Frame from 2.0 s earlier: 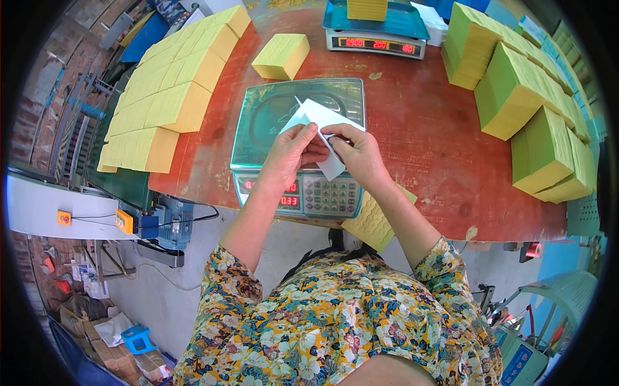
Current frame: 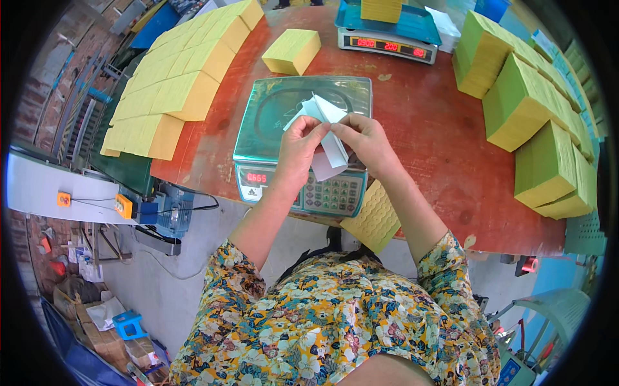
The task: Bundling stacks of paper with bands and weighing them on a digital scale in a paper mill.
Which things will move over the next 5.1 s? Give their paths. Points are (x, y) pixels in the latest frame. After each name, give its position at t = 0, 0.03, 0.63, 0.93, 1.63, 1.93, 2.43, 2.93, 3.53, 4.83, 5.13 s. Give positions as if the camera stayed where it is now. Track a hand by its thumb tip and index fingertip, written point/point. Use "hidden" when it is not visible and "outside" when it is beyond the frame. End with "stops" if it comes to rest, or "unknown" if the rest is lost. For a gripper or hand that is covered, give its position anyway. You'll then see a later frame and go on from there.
tall yellow paper stack: (515, 108) (515, 108) (515, 108) (515, 108) (515, 108) (515, 108) (515, 108) (515, 108) (512, 108) (495, 241) (458, 199)
white paper sheet: (324, 147) (324, 147) (323, 144) (323, 147) (380, 168) (518, 147) (512, 67) (508, 70) (516, 75) (505, 216) (466, 135)
white paper sheet: (333, 139) (332, 139) (337, 132) (331, 133) (432, 152) (471, 207) (472, 213) (472, 215) (487, 167) (445, 253) (462, 262)
left hand: (326, 123)/(322, 129) (327, 123)/(322, 129) (322, 125)/(325, 131) (318, 130)/(323, 132) (355, 163)/(375, 137) (490, 125)/(521, 89) (502, 54)/(498, 36) (498, 53)/(497, 43) (525, 69)/(519, 59) (521, 207)/(538, 179) (484, 156)/(485, 158)
right hand: (336, 126)/(336, 133) (335, 127)/(336, 134) (344, 128)/(342, 130) (334, 122)/(341, 114) (452, 165)/(453, 170) (485, 214)/(486, 212) (483, 218)/(485, 217) (483, 219)/(485, 218) (498, 176)/(500, 173) (447, 260)/(449, 255) (463, 280)/(466, 273)

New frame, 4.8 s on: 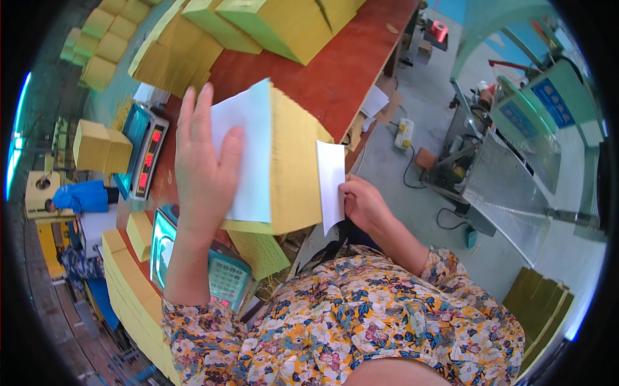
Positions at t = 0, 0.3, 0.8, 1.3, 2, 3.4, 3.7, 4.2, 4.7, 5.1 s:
tall yellow paper stack: (280, 164) (263, 167) (382, 164) (411, 182) (426, 185) (422, 184) (422, 182) (421, 179) stops
white paper sheet: (242, 154) (193, 153) (334, 145) (359, 152) hidden hidden hidden hidden hidden hidden
white paper sheet: (331, 185) (337, 180) (443, 197) (469, 202) (479, 208) (479, 216) (479, 219) (481, 181) (480, 181) (479, 194)
left hand: (232, 128)/(209, 90) (217, 132)/(233, 118) (348, 149)/(367, 149) (365, 146)/(379, 149) (389, 147)/(394, 148) (385, 150)/(388, 157) (386, 145)/(387, 151) (389, 144)/(390, 149) (386, 143)/(386, 147) (384, 140)/(384, 145)
right hand: (341, 185)/(336, 180) (364, 180)/(357, 174) (456, 203)/(452, 193) (468, 202)/(463, 196) (486, 207)/(475, 199) (481, 207)/(480, 193) (483, 207)/(477, 194) (478, 204)/(477, 201) (476, 207)/(474, 201) (478, 213)/(479, 188)

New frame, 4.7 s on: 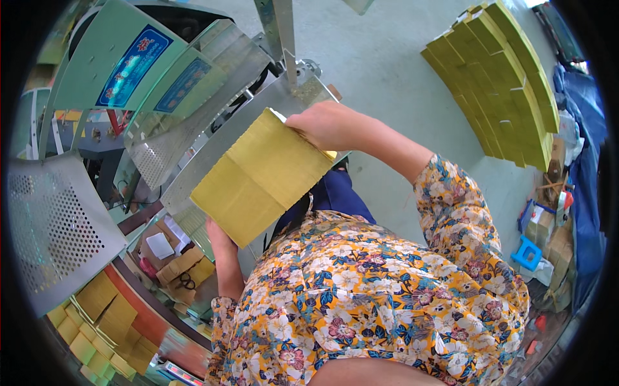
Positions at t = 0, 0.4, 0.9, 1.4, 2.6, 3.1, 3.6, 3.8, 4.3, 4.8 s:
tall yellow paper stack: (262, 177) (262, 175) (260, 177) (257, 172) (244, 122) (247, 114) (250, 118) (242, 120) (264, 160) (266, 163)
white paper sheet: (282, 118) (297, 126) (294, 127) (281, 118) hidden hidden hidden hidden hidden hidden
left hand: (216, 205)/(224, 198) (212, 206)/(221, 199) (211, 209)/(219, 201) (217, 207)/(226, 199) (223, 168)/(223, 155) (219, 164)/(218, 144) (206, 163)/(206, 150) (205, 167)/(211, 152) (214, 188)/(234, 185) (216, 204)/(230, 181)
right hand: (311, 136)/(304, 132) (319, 136)/(290, 122) (309, 139)/(291, 122) (292, 120)/(282, 122) (242, 114)/(220, 79) (221, 147)/(191, 125) (329, 88)/(319, 84) (306, 99)/(296, 91) (305, 110)/(298, 107) (311, 118)/(297, 103)

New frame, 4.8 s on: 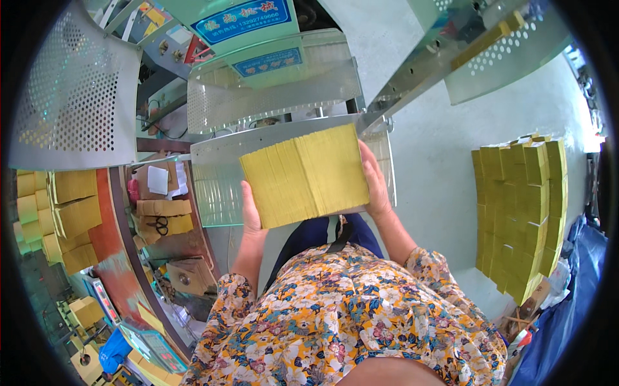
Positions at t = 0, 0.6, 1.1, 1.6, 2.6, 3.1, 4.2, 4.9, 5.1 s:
tall yellow paper stack: (305, 176) (297, 112) (296, 111) (295, 110) (287, 121) (277, 161) (303, 184) (473, 252) (491, 258)
white paper sheet: hidden hidden hidden hidden (335, 98) (329, 145) (349, 181) (475, 267) (487, 274)
left hand: (241, 182)/(262, 170) (239, 109)/(260, 103) (250, 117)/(260, 107) (250, 117)/(260, 109) (244, 132)/(254, 121) (226, 176)/(224, 173) (256, 168)/(270, 163) (483, 222)/(479, 224) (511, 230)/(502, 233)
right hand: (365, 163)/(359, 143) (353, 103)/(348, 90) (350, 102)/(343, 90) (349, 102)/(343, 89) (338, 108)/(328, 98) (332, 139)/(332, 137) (356, 174)/(353, 168) (482, 267)/(479, 259) (491, 275)/(489, 268)

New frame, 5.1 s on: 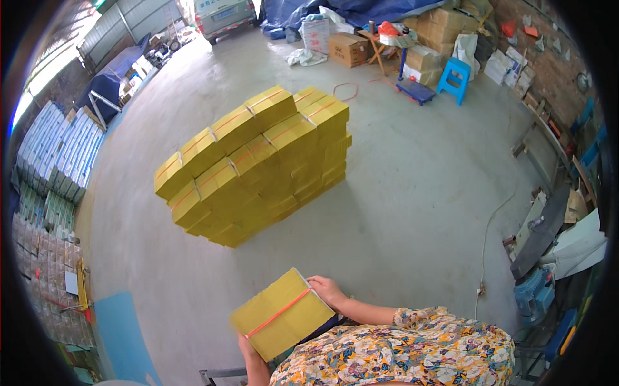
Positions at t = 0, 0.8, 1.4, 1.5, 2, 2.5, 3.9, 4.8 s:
tall yellow paper stack: (283, 315) (326, 101) (305, 91) (304, 93) (305, 98) (305, 96) hidden hidden
left hand: (238, 323)/(251, 316) (293, 89)/(304, 98) (291, 85)/(287, 95) (296, 86)/(286, 92) (295, 106)/(301, 110) (295, 105)/(301, 108) (308, 262)/(307, 259) outside
right hand: (309, 283)/(305, 283) (350, 92)/(345, 97) (320, 83)/(318, 88) (320, 88)/(318, 93) (320, 88)/(316, 93) (318, 84)/(314, 91) (275, 221)/(279, 222) outside

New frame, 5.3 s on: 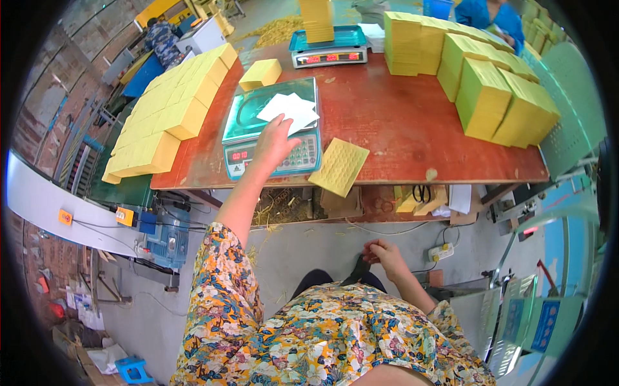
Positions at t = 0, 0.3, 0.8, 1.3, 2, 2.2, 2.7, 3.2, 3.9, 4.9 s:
white paper sheet: (284, 110) (282, 107) (328, 145) (335, 157) (356, 163) (352, 162) (343, 142) (307, 118) (302, 124) (300, 126)
thin bunch of white sheets: (300, 112) (300, 112) (300, 112) (285, 110) (292, 116) (293, 115) (290, 106) (280, 97) (280, 100) (286, 97)
left hand: (297, 140)/(290, 123) (280, 127)/(280, 122) (316, 141)/(311, 126) (313, 118)/(302, 103) (306, 131)/(302, 125) (312, 127)/(307, 120) (288, 124)/(286, 127) (287, 107)/(294, 112) (291, 107)/(294, 115) (287, 106)/(290, 111)
right hand: (372, 246)/(365, 247) (368, 193)/(360, 195) (347, 134)/(338, 137) (347, 159)/(341, 158) (366, 163)/(359, 165) (363, 163)/(356, 165) (348, 140)/(339, 137) (317, 116)/(307, 115) (314, 119)/(303, 116) (314, 123)/(304, 122)

